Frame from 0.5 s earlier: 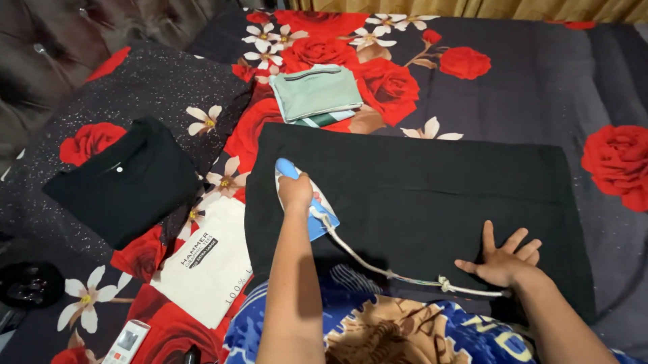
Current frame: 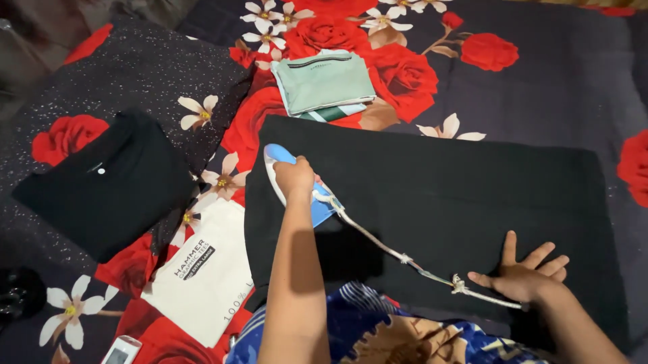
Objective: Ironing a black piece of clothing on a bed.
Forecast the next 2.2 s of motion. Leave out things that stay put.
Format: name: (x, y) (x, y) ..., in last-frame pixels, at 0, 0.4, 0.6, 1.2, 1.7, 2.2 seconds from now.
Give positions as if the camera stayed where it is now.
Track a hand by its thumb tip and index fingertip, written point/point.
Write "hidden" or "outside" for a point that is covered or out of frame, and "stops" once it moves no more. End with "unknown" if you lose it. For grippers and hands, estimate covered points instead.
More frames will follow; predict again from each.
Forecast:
blue and white clothes iron: (301, 185) (295, 181) (300, 187) (319, 207) (312, 189) (306, 169)
left hand: (301, 157)/(294, 161) (295, 154)/(284, 158) (302, 162)/(290, 165) (324, 181)/(315, 181) (313, 163)/(303, 166) (307, 142)/(299, 144)

